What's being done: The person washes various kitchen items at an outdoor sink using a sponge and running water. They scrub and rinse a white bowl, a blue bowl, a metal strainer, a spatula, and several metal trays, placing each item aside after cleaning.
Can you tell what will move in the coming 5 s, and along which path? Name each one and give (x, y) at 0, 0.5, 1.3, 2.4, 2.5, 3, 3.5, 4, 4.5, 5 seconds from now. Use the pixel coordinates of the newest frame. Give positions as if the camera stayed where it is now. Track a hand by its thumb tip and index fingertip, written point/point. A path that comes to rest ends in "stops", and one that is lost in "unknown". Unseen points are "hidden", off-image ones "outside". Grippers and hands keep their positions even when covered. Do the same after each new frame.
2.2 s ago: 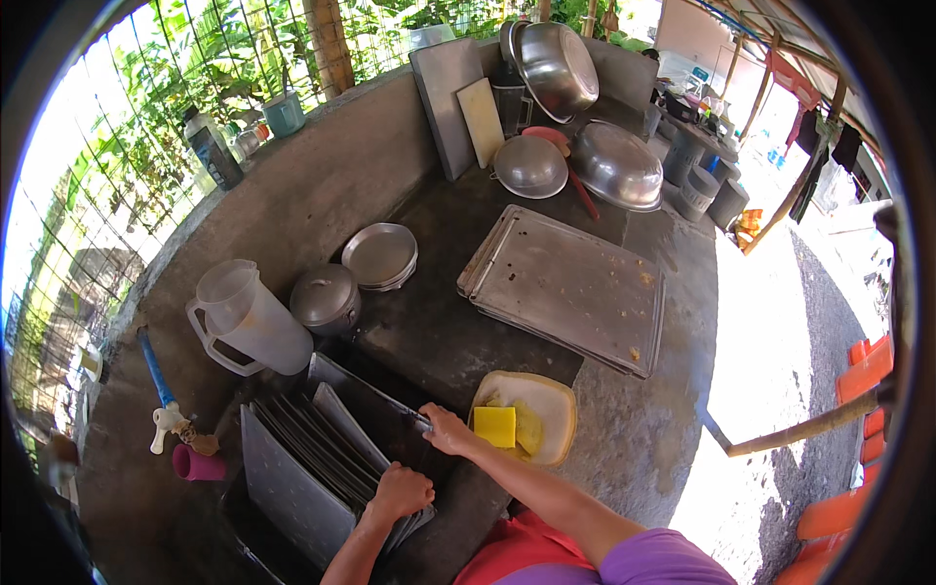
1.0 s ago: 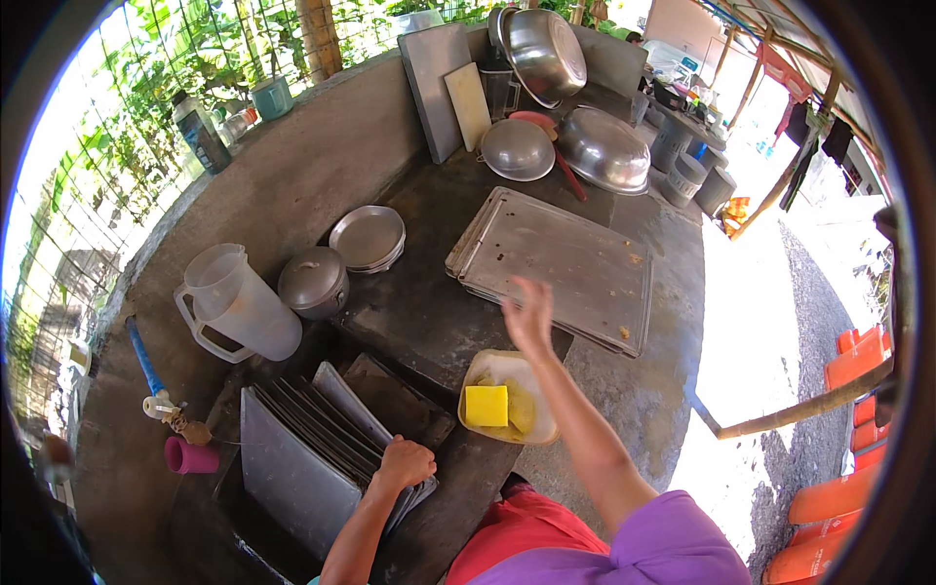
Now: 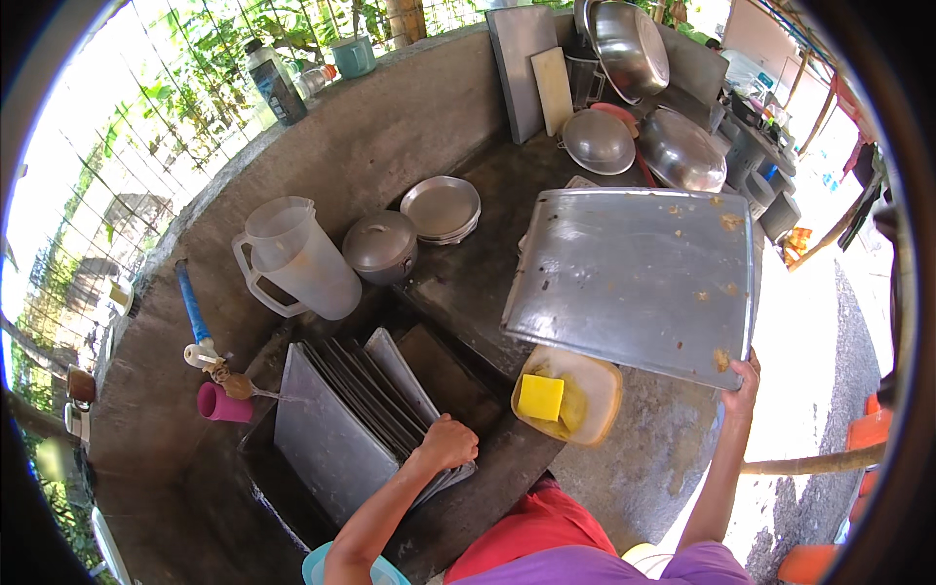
metal baking tray: (635, 284) (431, 365) (450, 377) hidden hidden hidden hidden hidden hidden hidden
metal baking tray: hidden (625, 266) (627, 266) (440, 374) stops
right hand: (734, 363)/(733, 338) (476, 401)/(479, 395) (688, 340)/(692, 340) (596, 355)/(611, 333) (659, 339)/(678, 332) (679, 339)/(685, 343) (677, 354)/(679, 354) (672, 345)/(678, 343) (656, 341)/(660, 344) (658, 333)/(661, 338)

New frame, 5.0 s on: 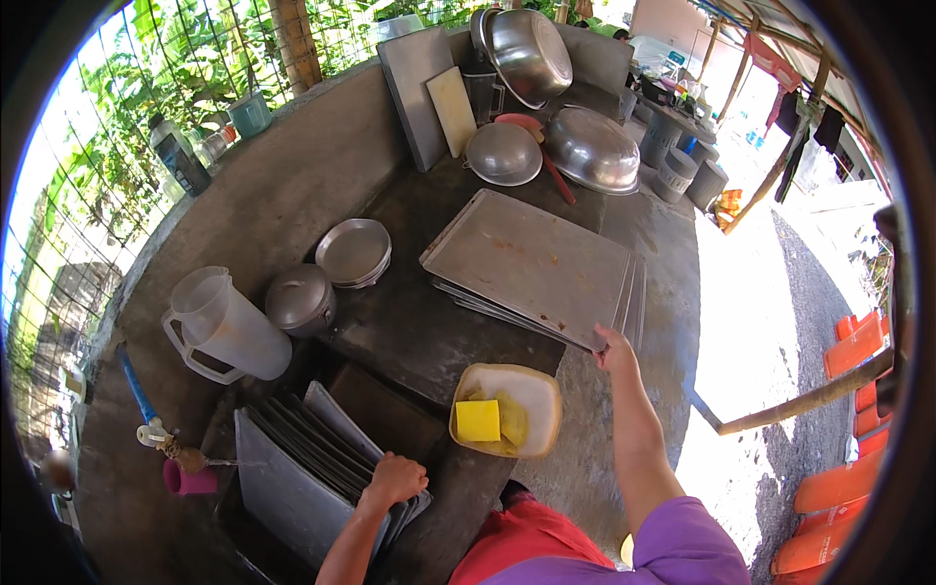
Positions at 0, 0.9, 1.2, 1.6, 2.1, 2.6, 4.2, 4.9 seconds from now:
metal baking tray: (529, 265) (477, 353) (377, 418) (384, 415) stops
bunch of metal baking trays: (314, 465) (300, 484) (300, 479) (301, 473) (306, 474) (307, 474) (311, 473) (311, 465)
left hand: (425, 481)/(416, 481) (418, 497)/(411, 498) (416, 500)/(408, 499) (417, 494)/(407, 494) (418, 490)/(409, 490) stops
right hand: (594, 330)/(598, 334) (615, 407)/(606, 386) (436, 449)/(434, 446) (455, 383)/(456, 358) (615, 337)/(629, 341) (610, 351)/(616, 352) (541, 339)/(548, 327) (578, 352)/(580, 346)

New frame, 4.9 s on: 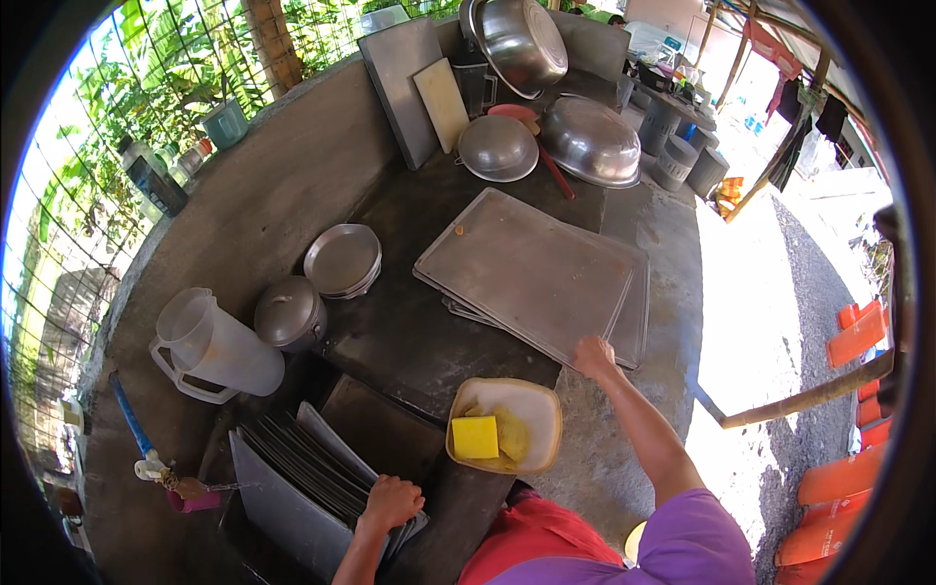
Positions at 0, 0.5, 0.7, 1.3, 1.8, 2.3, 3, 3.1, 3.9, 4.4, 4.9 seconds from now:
metal baking tray: (526, 272) (520, 282) (519, 284) (509, 290) (516, 283) (533, 272) (370, 431) (351, 444) (383, 430) stops
metal baking tray: hidden hidden hidden hidden hidden hidden (522, 283) (522, 283) (537, 273) (567, 281) (544, 281)
bunch of metal baking trays: (310, 483) (309, 478) (308, 475) (309, 474) (310, 479) (313, 482) (296, 501) (296, 498) (302, 493) (305, 492) (307, 484)
right hand: (579, 357)/(582, 350) (609, 281)/(626, 258) (611, 287)/(621, 265) (608, 288)/(622, 275) (546, 369)/(555, 371) (592, 333)/(594, 322) (420, 447)/(426, 447) (392, 460)/(395, 453) (610, 341)/(611, 344) (654, 351)/(655, 354) (627, 343)/(627, 336)

